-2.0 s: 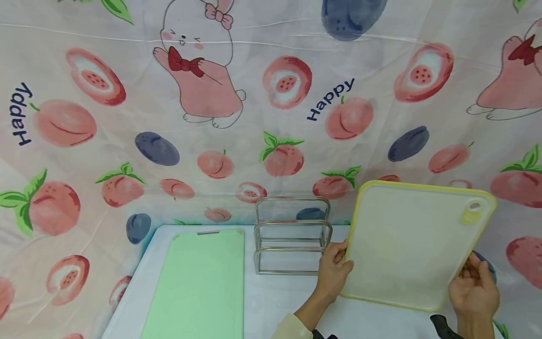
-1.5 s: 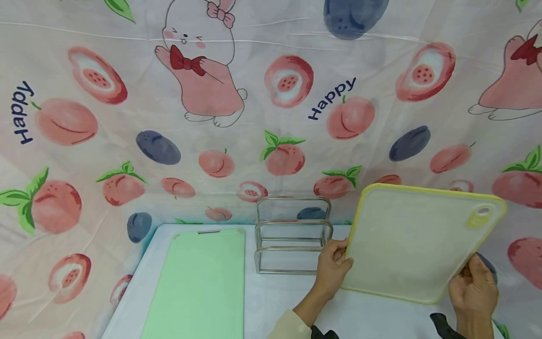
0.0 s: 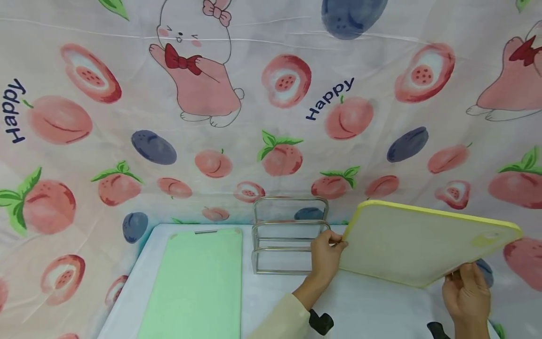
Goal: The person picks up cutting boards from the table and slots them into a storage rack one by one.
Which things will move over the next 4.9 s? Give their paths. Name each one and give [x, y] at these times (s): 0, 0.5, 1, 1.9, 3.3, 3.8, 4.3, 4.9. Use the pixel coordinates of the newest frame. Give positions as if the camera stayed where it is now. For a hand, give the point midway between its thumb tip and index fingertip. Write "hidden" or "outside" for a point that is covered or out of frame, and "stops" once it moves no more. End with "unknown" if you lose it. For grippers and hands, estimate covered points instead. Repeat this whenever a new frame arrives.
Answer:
white cutting board with yellow rim: [417, 244] [414, 240] [416, 229] [405, 211] [368, 205] [360, 204] [349, 202] [336, 201]
left hand: [347, 241] [347, 237] [345, 227] [334, 209] [311, 204] [303, 204] [295, 203] [283, 204]

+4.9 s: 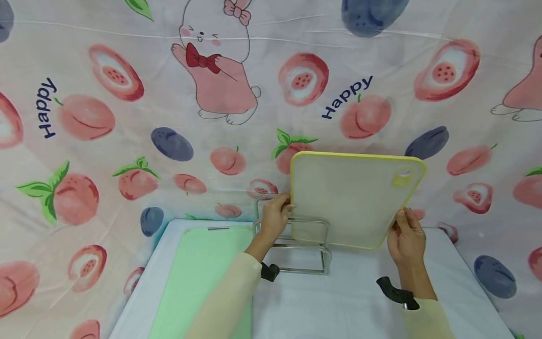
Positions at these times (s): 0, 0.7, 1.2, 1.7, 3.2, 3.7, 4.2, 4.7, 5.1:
white cutting board with yellow rim: [350, 201] [338, 200] [322, 199] [316, 197] [294, 199] [294, 197] [294, 197] [294, 196] [299, 198]
left hand: [296, 202] [285, 200] [275, 201] [268, 201] [249, 200] [248, 199] [249, 204] [252, 215] [253, 215]
right hand: [402, 209] [386, 208] [374, 207] [367, 206] [344, 203] [343, 202] [340, 207] [336, 218] [339, 216]

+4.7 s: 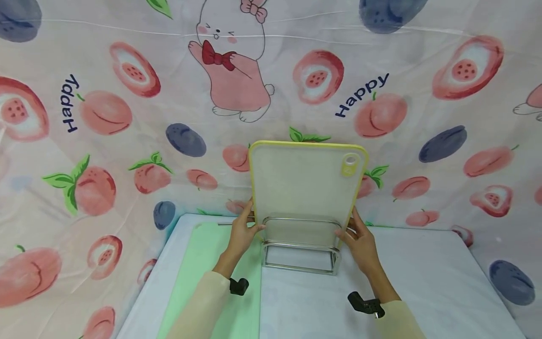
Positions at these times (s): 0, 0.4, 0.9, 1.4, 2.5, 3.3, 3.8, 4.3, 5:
white cutting board with yellow rim: [305, 194] [309, 196] [316, 196] [318, 194] stops
metal wire storage rack: [301, 240] [304, 240] [310, 240] stops
left hand: [262, 212] [263, 212] [269, 211] [271, 210] [273, 210] [267, 218] [243, 243] [204, 267] [175, 283]
right hand: [346, 217] [349, 215] [357, 214] [358, 213] [359, 214] [363, 223] [359, 240] [316, 264] [264, 299]

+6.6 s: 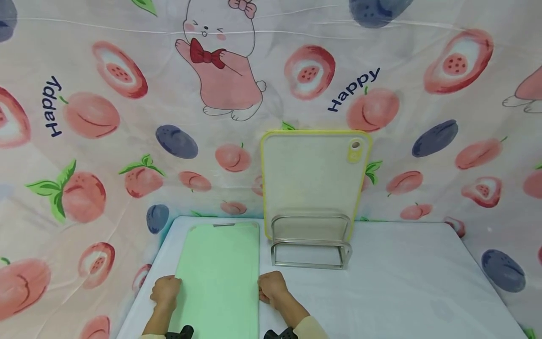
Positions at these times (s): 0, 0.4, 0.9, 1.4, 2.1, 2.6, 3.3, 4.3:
mint green cutting board: [218, 282] [217, 281] [216, 278] [212, 274] [210, 267] [208, 263] [205, 252] [199, 242]
left hand: [180, 278] [179, 278] [175, 277] [170, 271] [166, 260] [163, 257] [162, 250] [152, 244]
right hand: [260, 280] [257, 280] [256, 281] [255, 272] [256, 264] [255, 258] [255, 250] [254, 244]

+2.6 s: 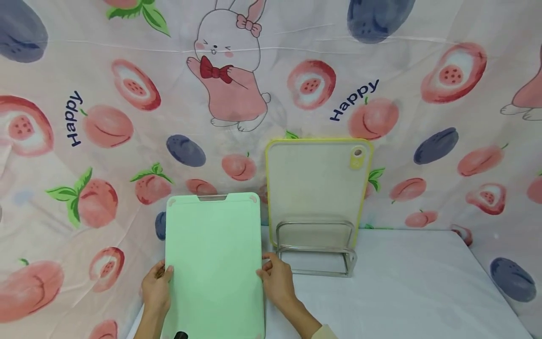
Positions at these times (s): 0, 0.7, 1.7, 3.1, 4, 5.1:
mint green cutting board: [214, 266] [212, 256] [206, 246] [204, 242] [205, 242] [217, 223]
left hand: [170, 261] [170, 254] [161, 248] [162, 248] [165, 256] [178, 237]
right hand: [260, 263] [260, 255] [259, 249] [260, 248] [260, 246] [275, 228]

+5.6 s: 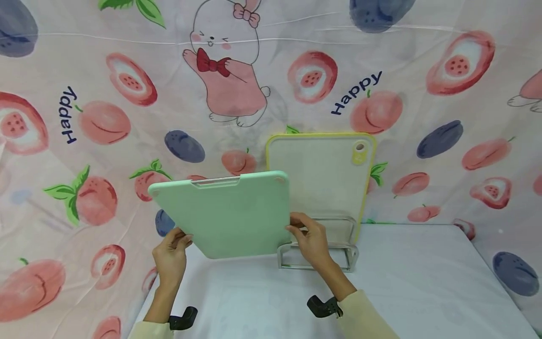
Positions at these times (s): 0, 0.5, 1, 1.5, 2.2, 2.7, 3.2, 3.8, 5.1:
mint green cutting board: [231, 217] [238, 215] [247, 213] [252, 212] [260, 210] [269, 208] [279, 208] [291, 207] [313, 207]
left hand: [192, 231] [199, 230] [206, 227] [214, 226] [223, 224] [229, 220] [239, 219] [248, 217] [265, 217]
right hand: [287, 222] [294, 220] [302, 219] [308, 219] [315, 217] [322, 216] [332, 218] [343, 219] [363, 219]

